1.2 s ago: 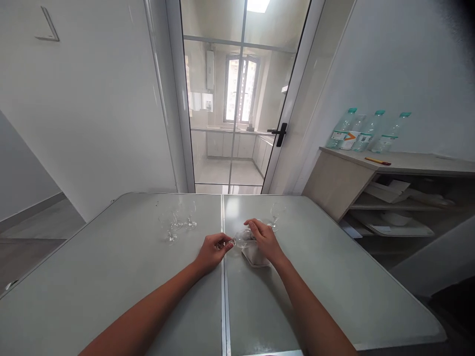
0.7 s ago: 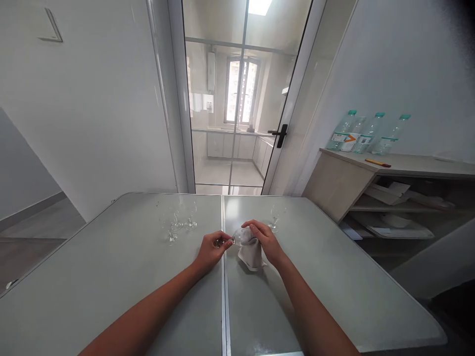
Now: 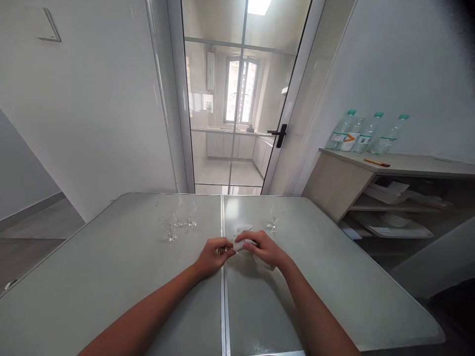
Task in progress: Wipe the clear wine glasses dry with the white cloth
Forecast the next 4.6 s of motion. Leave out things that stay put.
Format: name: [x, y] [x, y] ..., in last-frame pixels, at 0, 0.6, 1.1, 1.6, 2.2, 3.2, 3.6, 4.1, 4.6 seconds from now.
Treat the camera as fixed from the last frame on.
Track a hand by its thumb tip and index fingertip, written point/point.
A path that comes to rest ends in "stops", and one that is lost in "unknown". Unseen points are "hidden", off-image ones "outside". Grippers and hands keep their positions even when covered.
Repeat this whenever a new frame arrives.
white cloth: [243, 244] [245, 228] [255, 258] [252, 254] [249, 249] [258, 265] [250, 256] [236, 244] [244, 223]
clear wine glass: [239, 246] [239, 242] [244, 247] [234, 229] [240, 238] [239, 246] [236, 240] [233, 228] [233, 236]
left hand: [236, 251]/[233, 254] [233, 247]/[232, 247] [235, 250]/[236, 250] [225, 234]/[225, 236] [232, 243]/[231, 244] [235, 249]/[233, 252] [232, 242]/[230, 244] [229, 235]/[231, 245] [232, 242]/[229, 251]
right hand: [245, 245]/[236, 244] [246, 244]/[239, 247] [245, 231]/[240, 236] unknown

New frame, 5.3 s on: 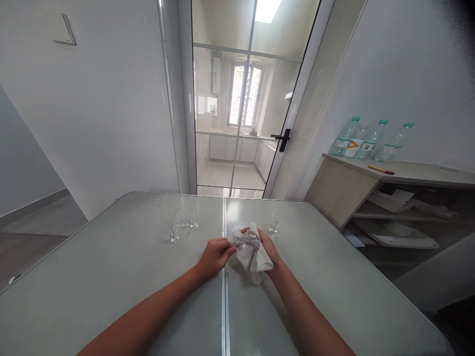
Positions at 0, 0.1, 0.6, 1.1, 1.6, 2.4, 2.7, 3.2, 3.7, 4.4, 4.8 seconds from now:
white cloth: [247, 247] [248, 251] [233, 254] [233, 256] [232, 272] [232, 269] [232, 271] [238, 266] [233, 269] stops
clear wine glass: [245, 244] [240, 236] [236, 227] [235, 228] [226, 238] [224, 238] [226, 237] [226, 235] stops
left hand: [235, 248]/[232, 256] [232, 241]/[230, 251] [227, 235]/[232, 241] [228, 236]/[233, 231] [220, 228]/[225, 225] [219, 227]/[224, 223] [218, 228]/[226, 225] [220, 229]/[226, 223] [219, 231]/[223, 223] [221, 236]/[223, 222] [220, 236]/[224, 222]

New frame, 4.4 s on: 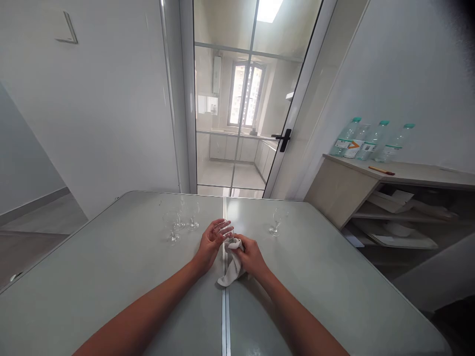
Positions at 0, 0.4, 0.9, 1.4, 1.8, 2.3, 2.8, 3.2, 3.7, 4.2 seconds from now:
white cloth: [232, 264] [234, 266] [235, 257] [237, 258] [248, 237] [245, 239] [242, 239] [244, 235] [250, 242] [277, 258]
clear wine glass: [223, 232] [224, 233] [224, 233] [225, 235] [234, 254] [231, 259] [229, 258] [229, 259] [227, 242] [228, 250]
left hand: [221, 235]/[224, 222] [220, 235]/[224, 221] [223, 238]/[223, 222] [229, 241]/[223, 223] [234, 244]/[239, 238] [236, 246]/[244, 242] [237, 247]/[244, 249] [236, 248]/[242, 250] [225, 230]/[233, 230] [230, 234]/[234, 234]
right hand: [231, 245]/[228, 242] [231, 250]/[239, 247] [238, 240]/[245, 243] [239, 237]/[238, 238] [253, 237]/[247, 228] [249, 239]/[243, 228] [248, 241]/[239, 228] [250, 242]/[240, 231] [255, 238]/[251, 248] [247, 240]/[244, 237]

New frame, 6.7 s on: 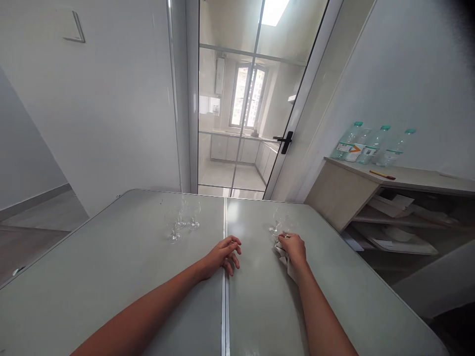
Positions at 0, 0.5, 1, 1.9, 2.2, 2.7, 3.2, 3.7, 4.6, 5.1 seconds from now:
white cloth: [283, 257] [287, 255] [286, 252] [286, 251] [286, 251] [280, 252] [272, 253] [260, 255] [251, 243] [251, 250]
clear wine glass: [195, 213] [195, 213] [195, 213] [195, 213] [195, 213] [195, 213] [198, 216] [236, 237] [243, 236] [242, 245]
left hand: [237, 243]/[240, 245] [238, 244]/[241, 246] [238, 244]/[240, 246] [238, 245]/[241, 246] [238, 244]/[240, 246] [234, 240]/[234, 243] [232, 239]/[233, 242] [236, 241]/[241, 247] [233, 245]/[228, 254] [239, 254]/[231, 263]

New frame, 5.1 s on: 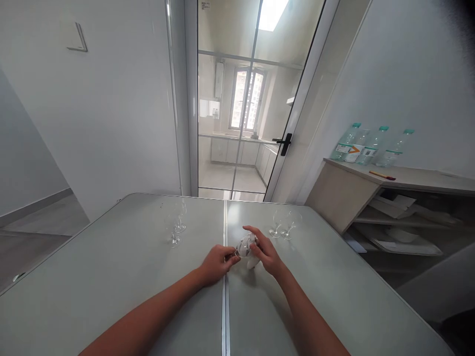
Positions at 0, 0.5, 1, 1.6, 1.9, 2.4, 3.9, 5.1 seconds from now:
white cloth: [252, 253] [248, 247] [255, 248] [254, 249] [248, 250] [247, 250] [252, 252] [240, 247]
right hand: [251, 244]/[244, 229] [251, 237]/[248, 223] [265, 228]/[253, 224] [261, 232]/[253, 228] [251, 236]/[242, 234] [250, 237]/[241, 237] [254, 233]/[246, 238] [244, 245]/[240, 249]

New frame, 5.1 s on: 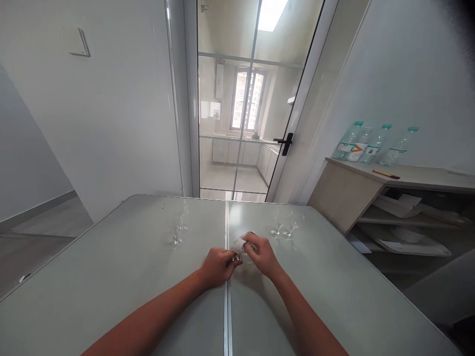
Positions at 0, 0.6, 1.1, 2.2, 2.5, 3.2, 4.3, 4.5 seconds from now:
white cloth: [241, 247] [245, 234] [252, 245] [253, 251] [251, 246] [247, 246] [238, 263] [240, 268]
clear wine glass: [238, 254] [237, 235] [243, 247] [245, 247] [243, 251] [241, 251] [236, 232] [233, 233]
left hand: [239, 261]/[234, 268] [235, 244]/[227, 257] [239, 253]/[235, 264] [240, 253]/[237, 265] [237, 253]/[236, 266] [241, 261]/[229, 270] unknown
right hand: [245, 246]/[242, 250] [251, 240]/[245, 232] [252, 249]/[246, 236] [250, 241]/[248, 237] [249, 252]/[246, 242] [246, 248]/[241, 249] [239, 243]/[235, 235] [239, 242]/[233, 237]

